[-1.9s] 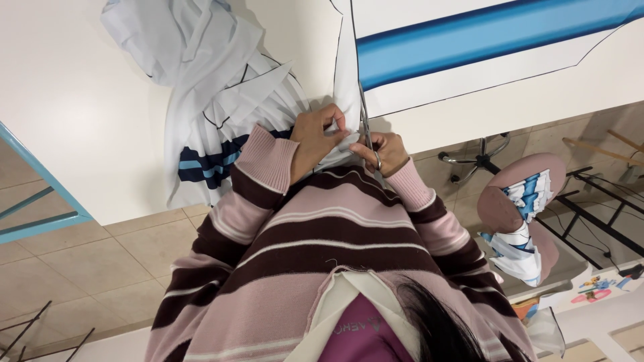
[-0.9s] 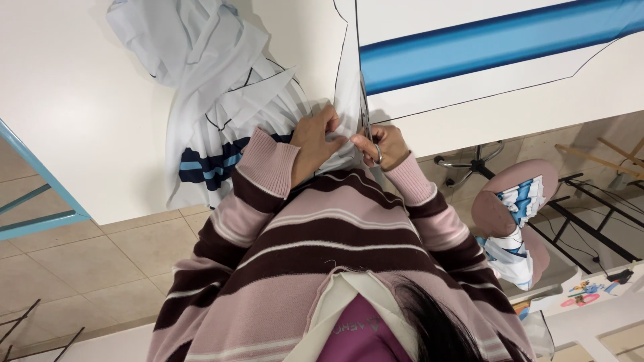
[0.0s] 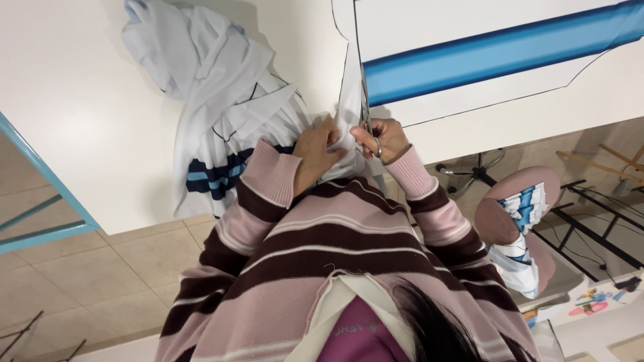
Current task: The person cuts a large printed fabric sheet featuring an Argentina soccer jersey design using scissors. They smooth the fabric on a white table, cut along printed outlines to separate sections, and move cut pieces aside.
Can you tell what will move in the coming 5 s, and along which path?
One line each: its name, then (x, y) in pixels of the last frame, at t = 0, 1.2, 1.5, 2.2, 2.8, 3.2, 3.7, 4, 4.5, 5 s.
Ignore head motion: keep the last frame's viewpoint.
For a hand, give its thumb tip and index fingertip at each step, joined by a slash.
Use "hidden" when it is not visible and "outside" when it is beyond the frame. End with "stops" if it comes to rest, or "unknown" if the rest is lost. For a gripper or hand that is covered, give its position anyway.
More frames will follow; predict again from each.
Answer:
metal scissors: (366, 113) (369, 94) (371, 85) (369, 75) (369, 66) (375, 58) (369, 64) (498, 88) (527, 111) (364, 141)
blue and white striped jersey panel: (483, 55) (483, 55) (483, 55) (483, 55) (483, 55) (483, 55) (483, 55) (483, 55) (505, 44) (512, 56)
crumpled white offcut fabric with navy stripe: (240, 111) (241, 112) (242, 109) (248, 117) (247, 120) (247, 124) (252, 125) (235, 118) (225, 122) (222, 119)
left hand: (345, 152)/(330, 140) (347, 153)/(333, 142) (348, 154)/(333, 143) (351, 158)/(334, 146) (350, 161)/(333, 150) (351, 167)/(335, 155) (347, 164)/(331, 153) (292, 133)/(283, 118) (331, 90)/(328, 92) (342, 126)/(342, 120)
right hand: (352, 131)/(361, 145) (353, 113)/(366, 127) (355, 105)/(365, 120) (354, 96)/(368, 112) (353, 87)/(369, 103) (356, 71)/(368, 93) (355, 87)/(364, 99) (481, 73)/(506, 58) (499, 104)/(547, 95) (359, 161)/(356, 164)

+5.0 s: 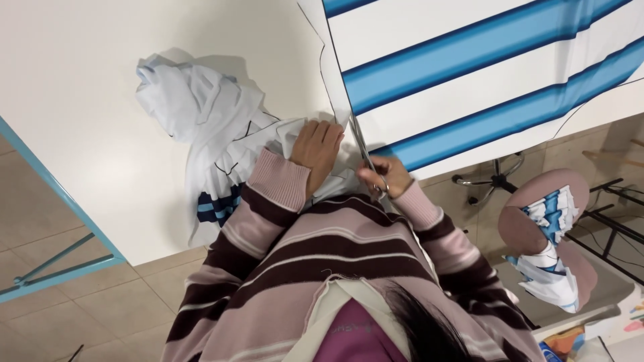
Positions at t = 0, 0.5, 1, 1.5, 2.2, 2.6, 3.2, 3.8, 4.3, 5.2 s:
metal scissors: (364, 153) (361, 135) (360, 130) (362, 124) (362, 113) (363, 106) (362, 91) (362, 79) (360, 70) (455, 76)
left hand: (339, 138)/(338, 133) (338, 139)/(337, 134) (337, 140)/(338, 133) (335, 142)/(338, 132) (338, 142)/(337, 141) (338, 141)/(337, 140) (340, 143)/(338, 143) (339, 144)/(339, 142) (340, 147)/(340, 144) (322, 92)/(320, 70)
right hand: (361, 171)/(359, 175) (350, 151)/(358, 159) (350, 149)/(361, 159) (348, 139)/(360, 150) (349, 128)/(358, 140) (351, 125)/(362, 138) (350, 113)/(363, 126) (350, 98)/(361, 113) (348, 86)/(358, 103) (434, 60)/(450, 47)

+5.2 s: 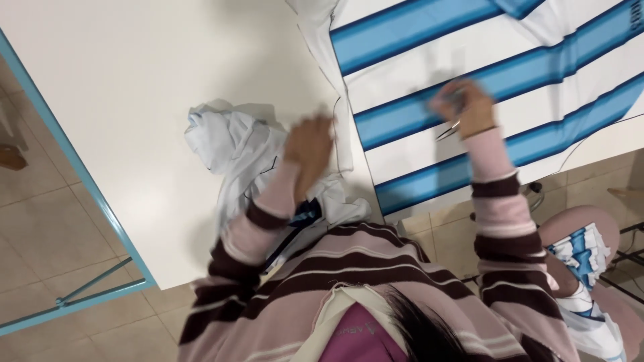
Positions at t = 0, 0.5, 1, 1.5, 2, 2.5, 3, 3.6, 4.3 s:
metal scissors: (453, 119) (509, 103) (510, 112) (510, 103) (519, 105) (413, 135) (368, 173) (346, 142) (350, 141)
blue and white striped jersey panel: (488, 85) (475, 77) stops
crumpled white offcut fabric with navy stripe: (252, 176) (275, 194) (271, 190) (268, 186) (276, 189) (247, 168) (237, 174) (233, 167) (233, 165)
left hand: (333, 137)/(331, 119) (264, 19)/outside unknown
right hand: (432, 106)/(445, 95) (483, 103)/(530, 88) (485, 109)/(528, 95) (490, 102)/(533, 89) (494, 101)/(538, 90) (400, 137)/(410, 125) (364, 187)/(364, 179) (337, 155)/(343, 161) (338, 157)/(351, 164)

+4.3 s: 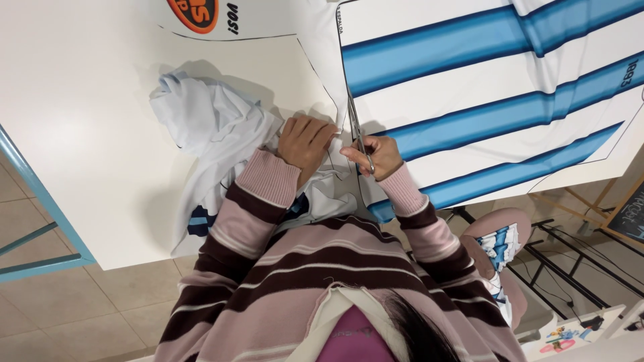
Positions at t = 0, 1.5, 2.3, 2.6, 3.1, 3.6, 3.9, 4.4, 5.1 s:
metal scissors: (358, 136) (359, 106) (361, 94) (361, 80) (359, 72) (358, 63) (361, 59) (363, 55) (384, 55)
left hand: (326, 139)/(333, 128) (329, 140)/(333, 131) (331, 142)/(335, 133) (331, 141)/(337, 134) (333, 139)/(337, 132) (333, 142)/(338, 133) (332, 141)/(337, 132) (332, 143)/(339, 135) (269, 97)/(275, 91)
right hand: (342, 151)/(353, 160) (345, 122)/(356, 138) (345, 111)/(360, 128) (347, 98)/(356, 116) (343, 93)/(357, 111) (346, 81)/(355, 103) (347, 82)/(358, 102) (348, 78)/(358, 97) (361, 73)/(366, 87)

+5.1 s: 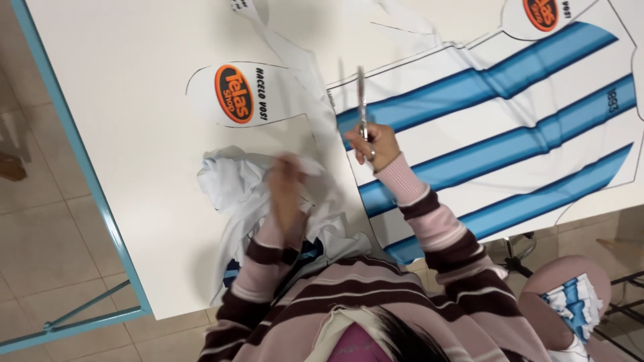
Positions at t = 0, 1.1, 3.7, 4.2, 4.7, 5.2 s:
metal scissors: (363, 119) (513, 91) (484, 174) (485, 153) (453, 4) outside
blue and white striped jersey panel: (485, 133) (463, 110) (436, 63) (416, 66) (371, 96) (367, 75)
crumpled white offcut fabric with navy stripe: (257, 201) (190, 104) (132, 128) (144, 77) stops
left hand: (281, 164)/(285, 159) (226, 30)/(191, 10) (88, 144)/(30, 117) (347, 189)/(350, 164) (307, 31)/outside (301, 71)/(284, 34)
right hand: (348, 134)/(354, 144) (494, 95)/(532, 80) (470, 175)/(494, 159) (478, 163)/(490, 152) (438, 18)/outside (423, 17)/outside

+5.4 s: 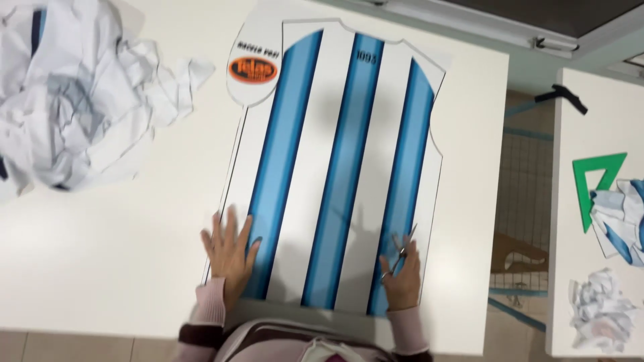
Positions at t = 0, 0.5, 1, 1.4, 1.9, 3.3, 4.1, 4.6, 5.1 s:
metal scissors: (401, 252) (415, 250) (308, 327) (289, 312) (284, 307) (285, 294) (288, 282) (289, 278) (292, 276)
blue and white striped jersey panel: (340, 169) (341, 190) (355, 238) (373, 252) (369, 253) (367, 245) (371, 245) (374, 246) (376, 248)
left hand: (259, 241)/(253, 214) (241, 257)/(229, 245) (265, 276)/(259, 259) (275, 281)/(277, 283) (276, 281)/(276, 284) (275, 279)/(275, 283) (276, 283)/(275, 284) (276, 286)/(273, 285) (277, 289)/(274, 288)
right hand: (382, 257)/(411, 239) (398, 252)/(425, 243) (300, 342)/(300, 336) (281, 327)/(280, 330) (270, 322)/(275, 331) (270, 309)/(278, 319) (274, 295)/(280, 309) (276, 287)/(280, 304) (278, 287)/(283, 303)

